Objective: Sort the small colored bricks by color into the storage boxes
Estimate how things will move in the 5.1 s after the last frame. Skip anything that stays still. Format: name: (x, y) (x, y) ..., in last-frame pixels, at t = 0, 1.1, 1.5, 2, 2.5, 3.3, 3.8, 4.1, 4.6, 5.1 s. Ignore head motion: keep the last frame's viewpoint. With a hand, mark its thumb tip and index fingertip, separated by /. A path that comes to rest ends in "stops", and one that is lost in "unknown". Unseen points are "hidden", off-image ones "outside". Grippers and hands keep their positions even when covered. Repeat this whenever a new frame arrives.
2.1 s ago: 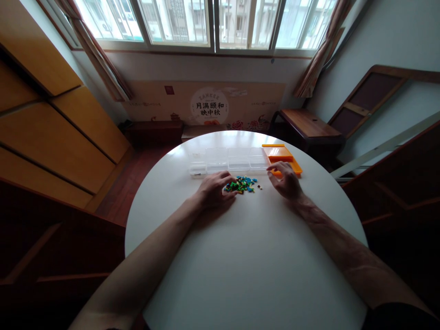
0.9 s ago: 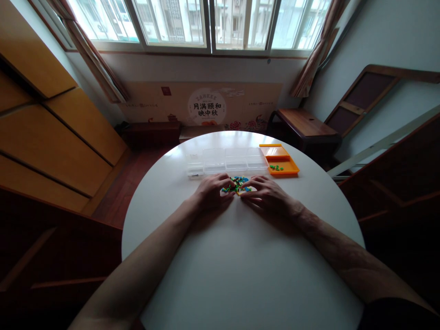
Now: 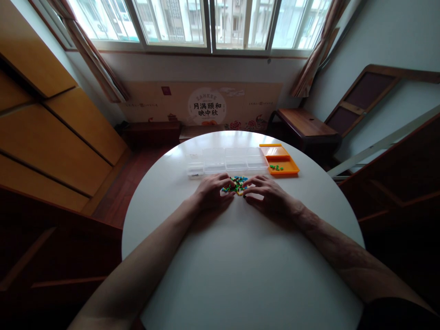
small green brick: (243, 191) (259, 174) (276, 168) hidden hidden hidden hidden hidden hidden hidden
small green brick: hidden hidden hidden (229, 185) (239, 183) (243, 188) (245, 187) (272, 165) hidden hidden
left hand: (233, 192)/(233, 188) (229, 190)/(228, 185) (227, 188)/(228, 186) (228, 185)/(228, 184) (239, 187)/(241, 186) (241, 192)/(244, 188) (241, 191)/(243, 188) (228, 178)/(228, 178) (227, 184)/(229, 182) (231, 187)/(233, 185)
right hand: (248, 198)/(242, 197) (260, 174)/(260, 175) (276, 167)/(276, 165) (259, 179)/(256, 175) (246, 193)/(244, 186) (246, 195)/(243, 192) (249, 191)/(245, 190) (273, 165)/(272, 166) (270, 168)/(270, 170) (257, 181)/(254, 181)

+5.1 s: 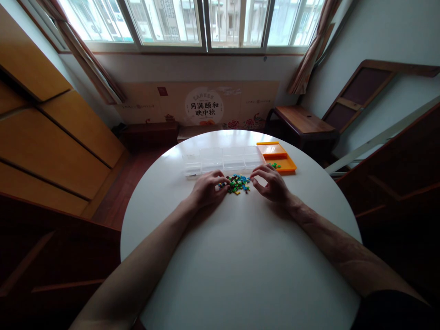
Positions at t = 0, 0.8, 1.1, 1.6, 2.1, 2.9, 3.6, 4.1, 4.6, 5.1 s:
small green brick: hidden hidden hidden (229, 183) (240, 184) (280, 162) hidden hidden hidden hidden
small green brick: hidden hidden hidden hidden hidden hidden hidden hidden (231, 183) (238, 189)
left hand: (228, 186)/(230, 184) (226, 187)/(228, 186) (225, 187)/(228, 186) (227, 184)/(229, 185) (239, 186)/(239, 185) (222, 185)/(225, 183) (220, 191)/(223, 187) (224, 186)/(224, 187) (233, 185)/(231, 184) (239, 193)/(235, 191)
right hand: (253, 179)/(251, 180) (251, 182)/(248, 183) (250, 182)/(248, 183) (249, 182)/(247, 183) (242, 190)/(243, 185) (280, 160)/(282, 161) (264, 171)/(262, 171) (259, 174)/(257, 175) (245, 188)/(241, 186) (241, 191)/(241, 189)

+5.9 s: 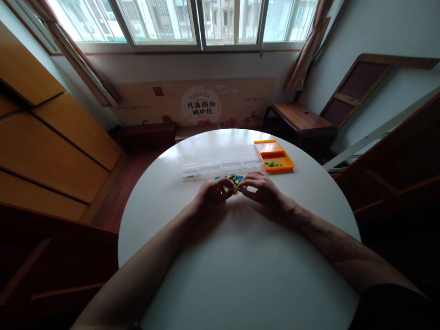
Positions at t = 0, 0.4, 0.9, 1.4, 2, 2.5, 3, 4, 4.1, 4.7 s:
small green brick: (236, 189) (267, 161) hidden hidden hidden hidden hidden hidden hidden hidden
small green brick: hidden hidden hidden (229, 188) (233, 187) (237, 189) (272, 163) hidden hidden hidden
left hand: (235, 192)/(233, 191) (224, 188)/(225, 184) (225, 193)/(228, 193) (228, 190)/(229, 191) (231, 189)/(231, 189) (234, 192)/(232, 192) (214, 186)/(218, 182) (220, 188)/(221, 189) (220, 187)/(220, 188) (221, 184)/(221, 185)
right hand: (239, 191)/(239, 190) (268, 162)/(267, 163) (255, 176)/(252, 174) (248, 186)/(245, 186) (242, 193)/(240, 190) (241, 192)/(240, 193) (272, 162)/(273, 163) (257, 175)/(255, 175) (256, 176)/(254, 175) (253, 178)/(251, 179)

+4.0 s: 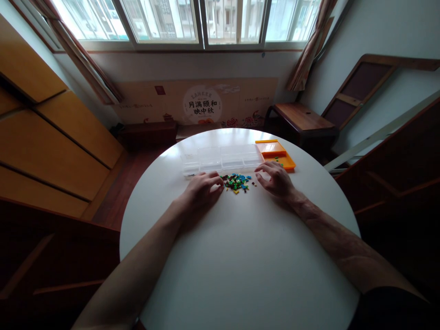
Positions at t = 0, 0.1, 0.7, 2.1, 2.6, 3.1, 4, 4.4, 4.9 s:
small green brick: hidden hidden (223, 182) (272, 163) hidden hidden hidden hidden hidden
small green brick: hidden hidden hidden hidden hidden (226, 179) (252, 175) (275, 163) hidden
left hand: (221, 186)/(222, 187) (222, 185)/(222, 187) (222, 183)/(222, 184) (218, 188)/(219, 184) (220, 186)/(223, 186) (226, 181)/(225, 182) (228, 185)/(229, 187) (218, 190)/(220, 185) (230, 192)/(237, 187)
right hand: (258, 174)/(256, 174) (257, 175)/(256, 174) (254, 178)/(252, 178) (272, 161)/(273, 164) (267, 165)/(266, 166) (251, 178)/(249, 178) (252, 176)/(253, 178) (276, 160)/(277, 161) (250, 181)/(248, 182)

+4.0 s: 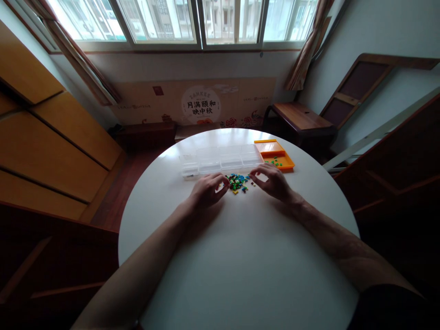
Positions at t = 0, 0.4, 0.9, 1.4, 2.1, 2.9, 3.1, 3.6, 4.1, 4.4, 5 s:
small green brick: (251, 175) (275, 163) hidden hidden hidden hidden hidden hidden hidden hidden hidden
left hand: (228, 185)/(228, 187) (217, 190)/(219, 186) (230, 192)/(236, 187) (232, 191)/(234, 190) (229, 186)/(229, 187) (234, 189)/(234, 190) stops
right hand: (251, 176)/(252, 178) (276, 160)/(277, 160) (250, 181)/(248, 182) unknown

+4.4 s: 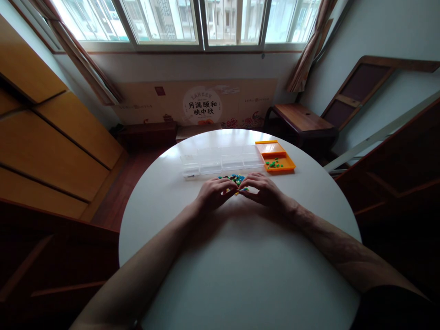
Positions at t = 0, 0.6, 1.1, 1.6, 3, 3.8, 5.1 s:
small green brick: (238, 189) (238, 189) (260, 167) (276, 164) hidden hidden hidden
small green brick: hidden hidden hidden hidden (229, 180) (238, 188) (255, 171)
left hand: (237, 191)/(237, 190) (236, 191)/(237, 191) (224, 183)/(226, 183) (222, 186)/(225, 183) (227, 183)/(227, 184) (236, 192)/(235, 191) (230, 186)/(230, 187)
right hand: (241, 193)/(240, 191) (241, 193)/(240, 192) (260, 169)/(260, 171) (276, 160)/(278, 163) (249, 183)/(247, 184) (242, 191)/(242, 190) (257, 171)/(256, 172)

